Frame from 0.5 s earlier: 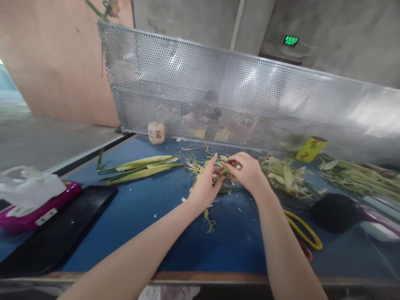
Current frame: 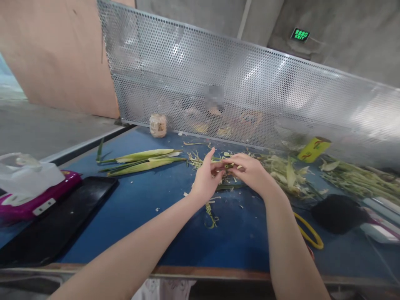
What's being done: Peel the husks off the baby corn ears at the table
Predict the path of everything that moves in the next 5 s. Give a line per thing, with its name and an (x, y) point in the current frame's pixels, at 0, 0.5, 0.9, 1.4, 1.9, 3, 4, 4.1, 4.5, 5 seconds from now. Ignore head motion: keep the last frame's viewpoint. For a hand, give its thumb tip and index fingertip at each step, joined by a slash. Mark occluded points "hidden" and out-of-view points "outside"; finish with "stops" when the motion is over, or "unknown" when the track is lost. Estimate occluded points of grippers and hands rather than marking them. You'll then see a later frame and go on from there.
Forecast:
baby corn ear in husk: (225, 165) (223, 166) (226, 166) (225, 166) (226, 163) (237, 167) (232, 167) (231, 167) (230, 164) (235, 170)
left hand: (223, 172)/(214, 149) (224, 172)/(215, 154) (224, 173)/(220, 157) (220, 171)/(219, 157) (225, 172)/(222, 156) (228, 177)/(239, 157) (239, 187)/(248, 163) (238, 185)/(245, 161) (232, 184)/(241, 156) (216, 169)/(215, 140)
right hand: (233, 168)/(222, 163) (231, 168)/(222, 166) (231, 168)/(230, 166) (230, 169)/(231, 164) (238, 163)/(238, 159) (242, 172)/(238, 172) (251, 181)/(244, 182) (251, 181)/(242, 180) (251, 182)/(242, 183) (293, 192)/(285, 192)

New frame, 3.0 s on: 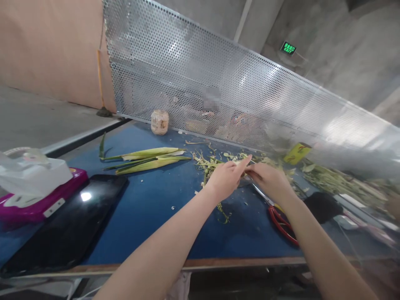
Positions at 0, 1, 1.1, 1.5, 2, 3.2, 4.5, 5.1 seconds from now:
baby corn ear in husk: (246, 167) (241, 167) (240, 167) (239, 164) (244, 170) (246, 155) (248, 153) (259, 138)
broad pale green husk leaf: hidden hidden hidden hidden (270, 179) (262, 155) (266, 153) (288, 143)
left hand: (238, 176)/(250, 158) (248, 185)/(258, 164) (248, 184)/(255, 162) (241, 183)/(252, 157) (227, 168)/(227, 142) (234, 138)/(243, 124) (231, 138)/(228, 142) (230, 126)/(232, 127)
right hand: (250, 172)/(245, 171) (258, 180)/(250, 180) (257, 180)/(249, 179) (257, 181)/(248, 181) (292, 190)/(284, 190) (269, 153)/(281, 152) (274, 154)/(283, 149) (304, 147)/(317, 140)

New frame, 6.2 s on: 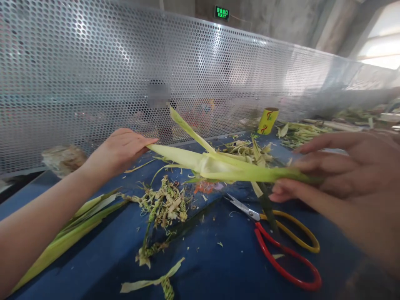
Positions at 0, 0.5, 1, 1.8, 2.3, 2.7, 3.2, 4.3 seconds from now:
baby corn ear in husk: (196, 163) (190, 149) (170, 145) (193, 166) (135, 218) stops
broad pale green husk leaf: (255, 172) (236, 146) (300, 121) (289, 230) hidden hidden outside hidden
left hand: (149, 147)/(158, 141) (156, 148)/(155, 150) (134, 147)/(135, 150) (171, 176)/(172, 156) unknown
right hand: (281, 182)/(297, 156) (255, 148)/(267, 139) (346, 109)/(368, 109) (399, 236)/outside unknown

